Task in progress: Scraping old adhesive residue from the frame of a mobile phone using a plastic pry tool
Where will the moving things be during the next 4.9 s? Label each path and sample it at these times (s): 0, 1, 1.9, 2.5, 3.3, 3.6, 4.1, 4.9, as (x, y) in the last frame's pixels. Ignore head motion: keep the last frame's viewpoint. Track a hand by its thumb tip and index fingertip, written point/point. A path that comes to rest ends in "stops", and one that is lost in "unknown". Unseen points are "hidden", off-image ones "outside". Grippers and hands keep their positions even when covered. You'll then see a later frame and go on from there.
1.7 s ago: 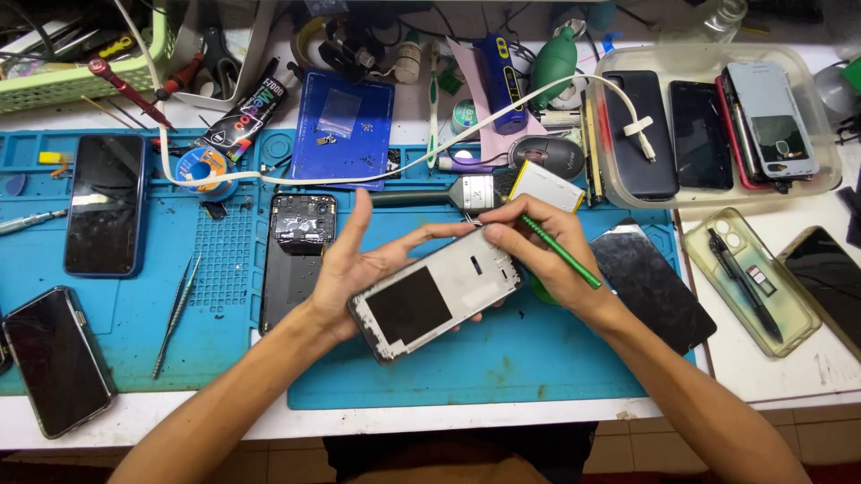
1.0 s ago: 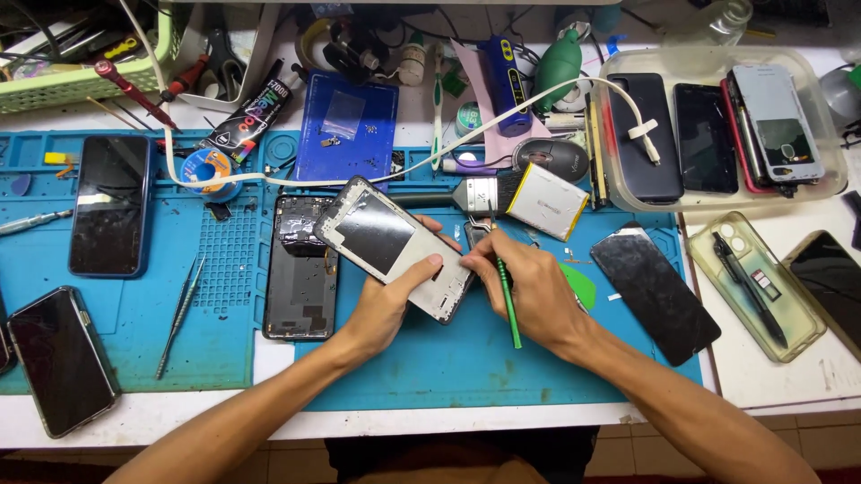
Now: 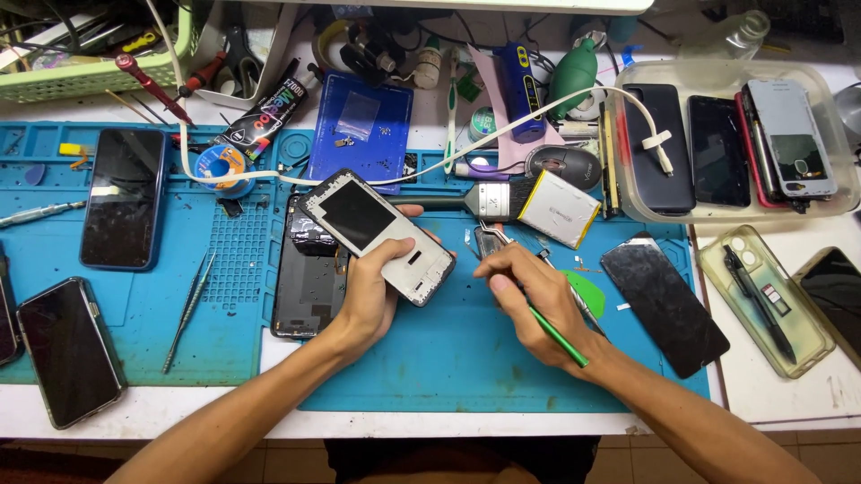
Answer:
green-handled scraping tool: (540, 319) (511, 308) (523, 299) (518, 310) (507, 317) (507, 324) (510, 321) (505, 308)
right hand: (500, 268)/(479, 278) (476, 279)/(480, 279) (486, 272)/(485, 273) (482, 282)/(487, 280) (469, 287)/(476, 291) (471, 293)/(478, 296) (473, 289)/(478, 293) (470, 277)/(478, 279)

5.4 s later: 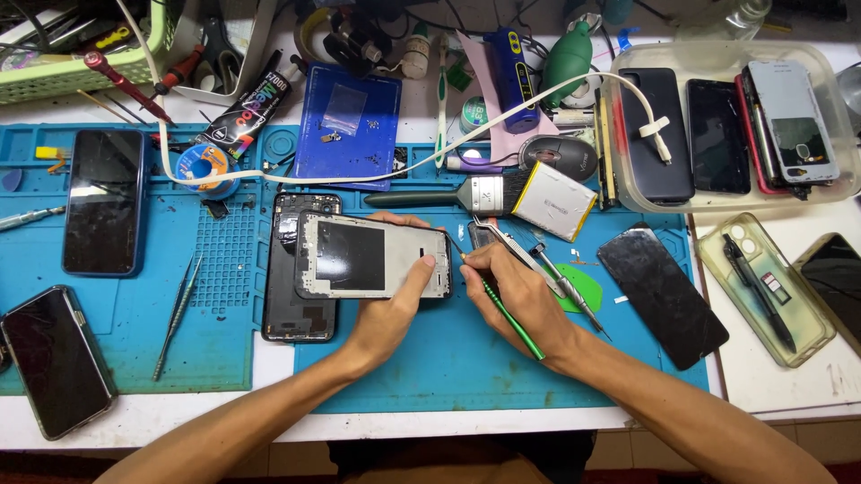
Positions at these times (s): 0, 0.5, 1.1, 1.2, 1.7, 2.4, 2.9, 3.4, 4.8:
green-handled scraping tool: (496, 300) (497, 302) (495, 301) (496, 301) (509, 303) (511, 297) (508, 304) (505, 307) (508, 323)
left hand: (426, 252)/(404, 222) (436, 258)/(407, 230) (430, 255)/(403, 227) (426, 255)/(402, 226) (430, 257)/(412, 224) (430, 256)/(413, 226) (425, 249)/(403, 214) (435, 245)/(428, 227) (432, 251)/(428, 235)
right hand: (462, 266)/(470, 268) (462, 270)/(468, 271) (462, 270)/(468, 271) (463, 269)/(469, 271) (475, 269)/(478, 268) (477, 263)/(476, 264) (472, 272)/(472, 277) (462, 279)/(460, 285) (466, 292)/(471, 296)

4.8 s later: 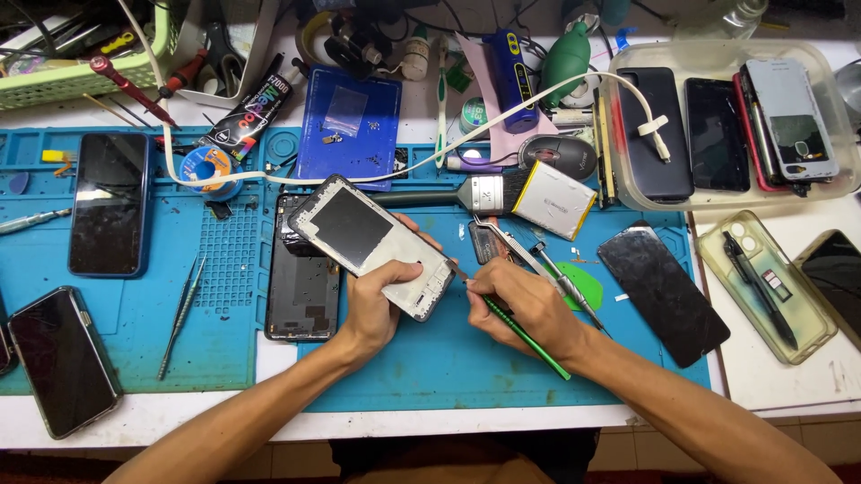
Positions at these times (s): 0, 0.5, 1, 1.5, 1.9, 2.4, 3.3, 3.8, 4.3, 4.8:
white phone frame with black patch: (373, 247) (371, 247) (374, 248) (376, 250) (379, 251) (373, 244) (392, 256) (387, 256) stops
left hand: (434, 249)/(431, 233) (435, 247)/(432, 231) (439, 248)/(436, 234) (440, 252)/(436, 235) (443, 255)/(443, 242) (389, 230)/(413, 210) (423, 242)/(429, 225) (414, 238)/(416, 221) (416, 238)/(416, 221) (420, 234)/(420, 222)

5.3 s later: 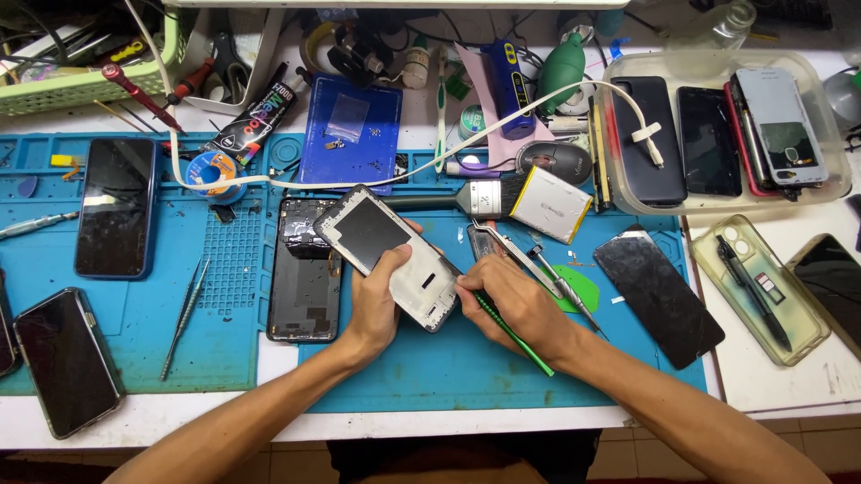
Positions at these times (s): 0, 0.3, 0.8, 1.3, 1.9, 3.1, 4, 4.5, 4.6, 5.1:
right hand: (457, 289)/(462, 290) (455, 287)/(461, 289) (476, 287)/(483, 291) (463, 293)/(469, 293) (454, 289)/(462, 293) (462, 293)/(469, 298) (460, 292)/(468, 295) (456, 287)/(461, 292) (459, 287)/(464, 290) (466, 295)/(470, 300)

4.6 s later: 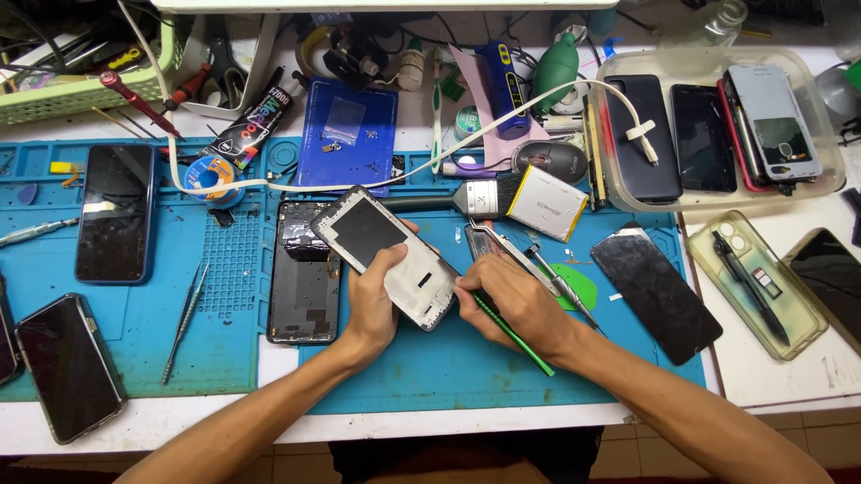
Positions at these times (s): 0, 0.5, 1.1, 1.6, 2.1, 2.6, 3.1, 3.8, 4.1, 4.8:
white phone frame with black patch: (387, 258) (388, 259) (386, 259) (386, 257) (375, 253) stops
green-handled scraping tool: (499, 320) (509, 330) (513, 295) (516, 298) (532, 304) (508, 327) (507, 320) (508, 316) (509, 314) (515, 320)
left hand: (420, 241)/(418, 229) (421, 245)/(423, 227) (416, 246)/(424, 227) (418, 243)/(419, 227) (404, 229)/(404, 215) (399, 224)/(399, 213) (401, 217)/(412, 220) (405, 221)/(402, 215) (405, 222)/(407, 217) (410, 228)/(409, 220)
right hand: (456, 286)/(461, 290) (463, 294)/(468, 300) (474, 255)/(464, 250) (469, 257)/(473, 266) (484, 272)/(482, 247) (467, 292)/(466, 293) (466, 290)/(472, 292) (465, 284)/(472, 288) (464, 282)/(471, 285) (467, 290)/(477, 290)

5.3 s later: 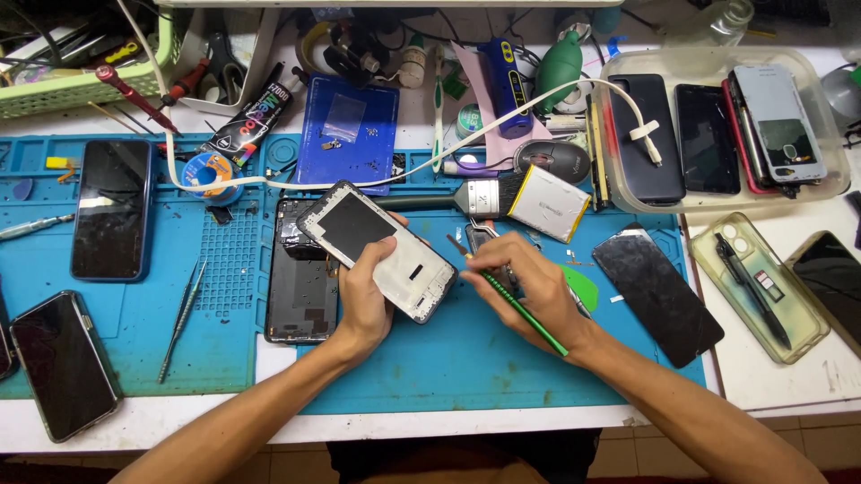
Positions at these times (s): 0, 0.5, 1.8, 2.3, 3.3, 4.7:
green-handled scraping tool: (509, 297) (516, 318) stops
right hand: (470, 270)/(471, 264) (477, 285)/(479, 285) stops

